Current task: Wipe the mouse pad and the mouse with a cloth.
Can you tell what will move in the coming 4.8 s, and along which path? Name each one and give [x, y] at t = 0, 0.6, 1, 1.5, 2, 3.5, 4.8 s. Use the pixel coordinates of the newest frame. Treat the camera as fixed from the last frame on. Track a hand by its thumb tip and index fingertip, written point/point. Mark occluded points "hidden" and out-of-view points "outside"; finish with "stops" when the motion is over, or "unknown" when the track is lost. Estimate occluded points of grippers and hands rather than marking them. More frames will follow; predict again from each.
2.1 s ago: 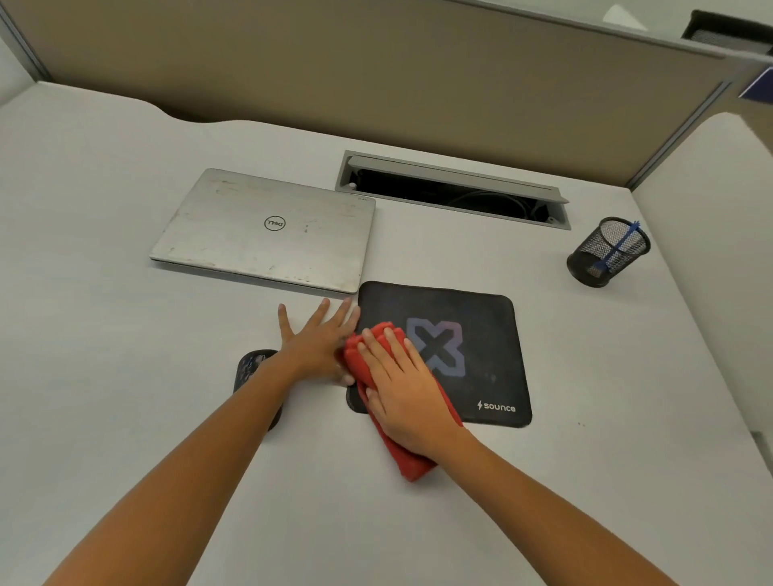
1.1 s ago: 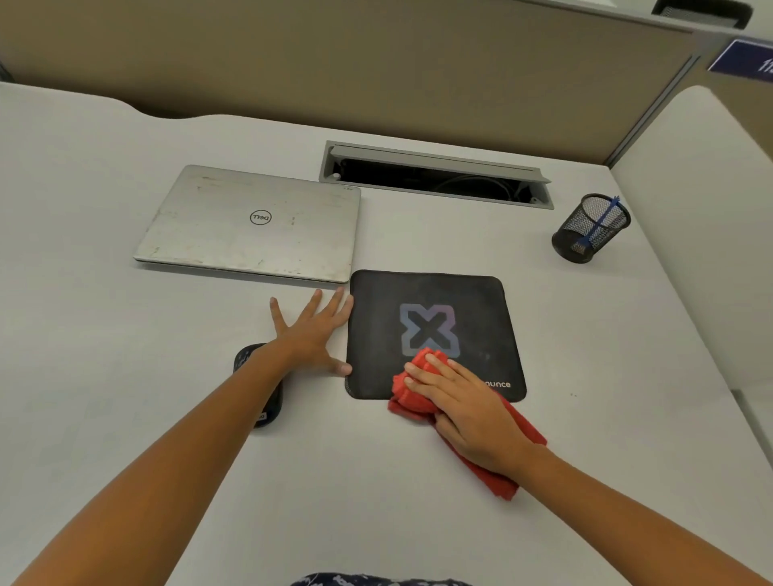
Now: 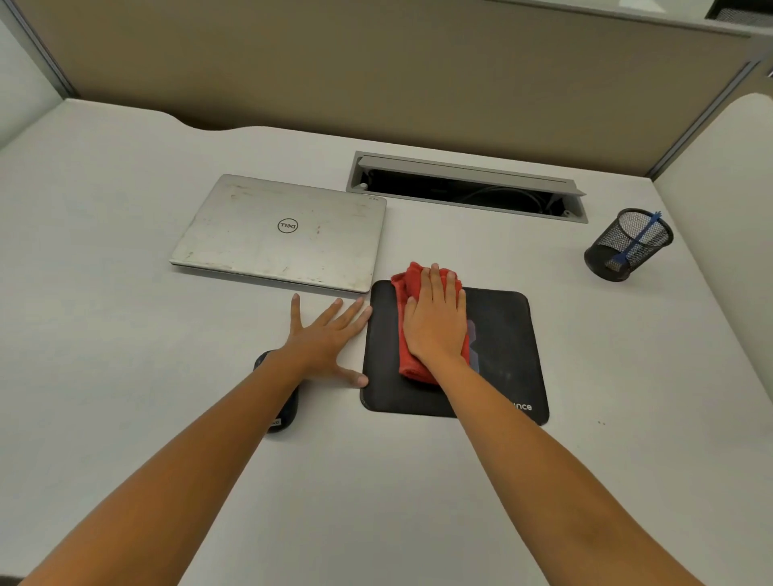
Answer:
red cloth: [429, 324] [502, 359] [447, 408] [364, 412] [303, 391] [294, 425] [289, 395]
black computer mouse: [277, 391] [277, 391] [277, 391] [277, 391] [274, 388] [271, 371] [268, 378]
left hand: [369, 378]/[367, 302] [370, 379]/[368, 304] [368, 377]/[369, 304] [261, 322]/[263, 327] [278, 426]/[242, 360] [269, 423]/[251, 365] [273, 410]/[228, 347]
right hand: [417, 296]/[434, 268] [492, 333]/[526, 313] [423, 376]/[411, 345] [358, 355]/[333, 338] [287, 341]/[265, 317] [313, 368]/[289, 367] [293, 339]/[266, 331]

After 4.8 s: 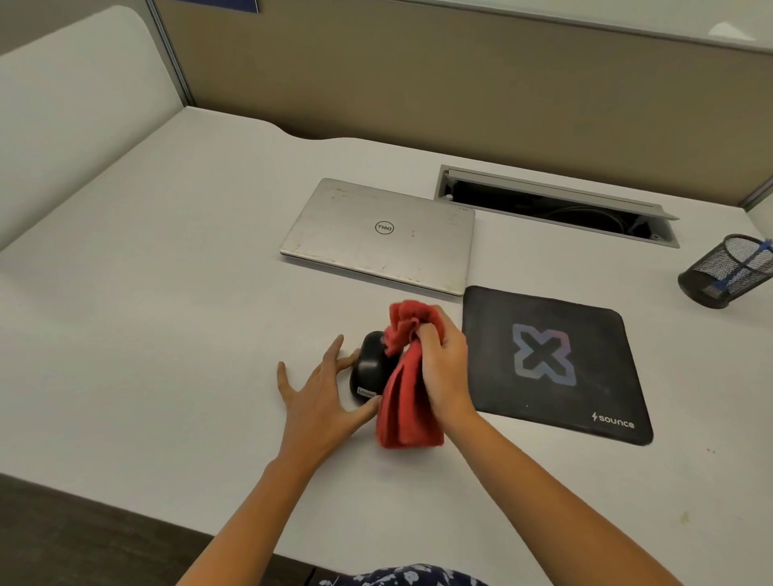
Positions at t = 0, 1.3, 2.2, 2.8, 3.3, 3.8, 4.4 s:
red cloth: [408, 381] [400, 388] [452, 442] [417, 385] [448, 404] [443, 380] [395, 405]
black computer mouse: [373, 366] [370, 368] [380, 359] [372, 366] [379, 358] [379, 349] [326, 332]
left hand: [390, 394]/[343, 332] [392, 382]/[351, 342] [395, 382]/[350, 345] [390, 378]/[345, 344] [396, 379]/[344, 345] [393, 359]/[360, 355] [346, 340]/[320, 347]
right hand: [412, 328]/[392, 317] [367, 351]/[350, 337] [431, 380]/[418, 357] [381, 365]/[354, 346] [433, 366]/[414, 350] [416, 340]/[450, 306] [344, 395]/[329, 360]

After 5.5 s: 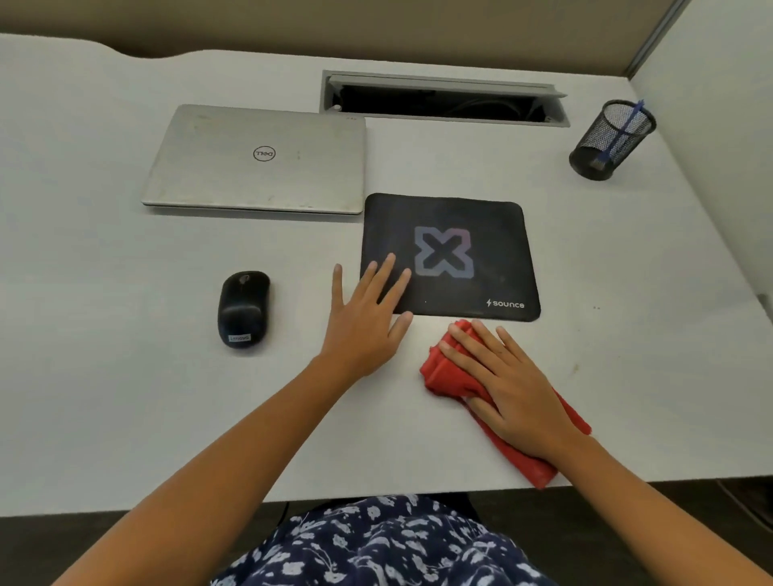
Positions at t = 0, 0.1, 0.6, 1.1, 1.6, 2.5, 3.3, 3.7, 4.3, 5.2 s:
red cloth: [504, 401] [523, 402] [575, 374] [560, 292] [577, 301] [662, 470] [567, 439] [674, 472] [653, 414] hidden
left hand: [410, 308]/[405, 264] [416, 311]/[409, 268] [419, 311]/[407, 279] [445, 270]/[436, 237] [443, 273]/[435, 237] [445, 274]/[436, 238] stops
right hand: [457, 387]/[446, 339] [481, 380]/[476, 334] [547, 333]/[572, 299] [543, 257]/[571, 229] [584, 265]/[627, 262] [683, 441]/[737, 436] [519, 402]/[534, 358] [670, 434]/[699, 405] [600, 361]/[604, 326] unknown

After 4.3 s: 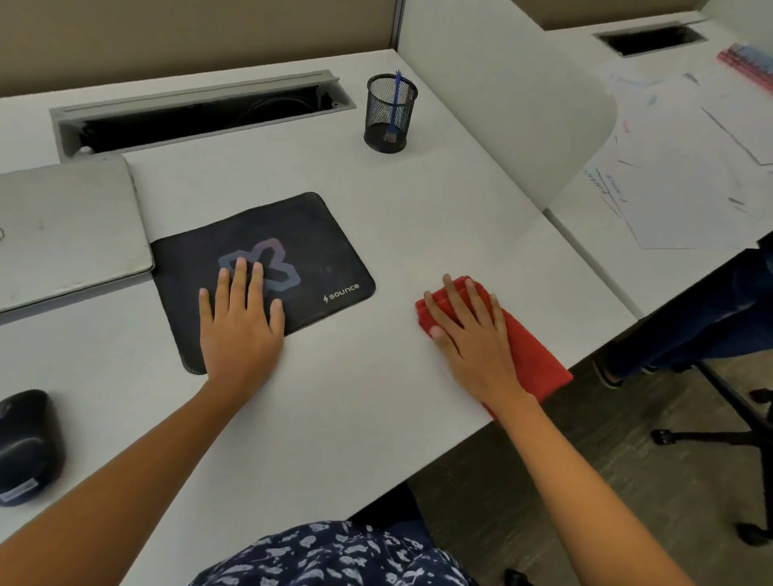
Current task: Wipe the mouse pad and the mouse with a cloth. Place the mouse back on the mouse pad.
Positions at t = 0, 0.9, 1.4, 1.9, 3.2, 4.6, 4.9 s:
red cloth: [494, 347] hidden hidden [522, 311] [441, 203] stops
black mouse pad with X logo: [261, 275] [261, 275] [261, 275] [261, 275] [261, 275] [267, 266] [263, 224]
left hand: [274, 299]/[251, 264] [276, 299]/[251, 266] [274, 300]/[249, 265] [276, 300]/[250, 267] [277, 296]/[252, 263] [166, 278]/[152, 281] [167, 231]/[155, 234]

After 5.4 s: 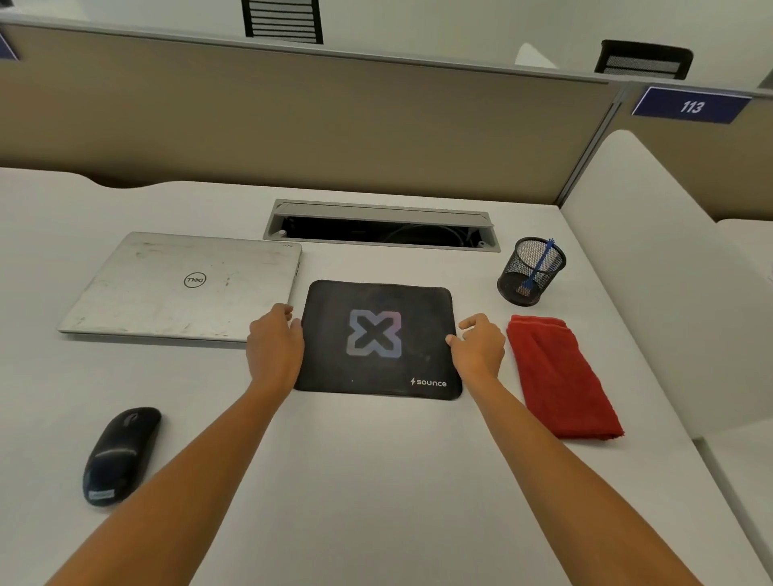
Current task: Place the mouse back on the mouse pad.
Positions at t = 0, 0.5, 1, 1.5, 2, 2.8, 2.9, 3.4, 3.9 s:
black computer mouse: [122, 455] [122, 455] [137, 443] [152, 435] [278, 373] [382, 323] stops
left hand: [295, 318]/[287, 308] [168, 387]/[157, 355] [41, 486]/[28, 448] [42, 484]/[23, 452] [189, 403]/[166, 374] [268, 392]/[252, 354] stops
right hand: [451, 331]/[463, 325] [284, 369]/[302, 344] [66, 487]/[155, 436] [83, 471]/[152, 430] [234, 396]/[285, 377] [352, 323]/[400, 322] [352, 326]/[399, 324] [358, 344]/[395, 329] [356, 380]/[368, 359]

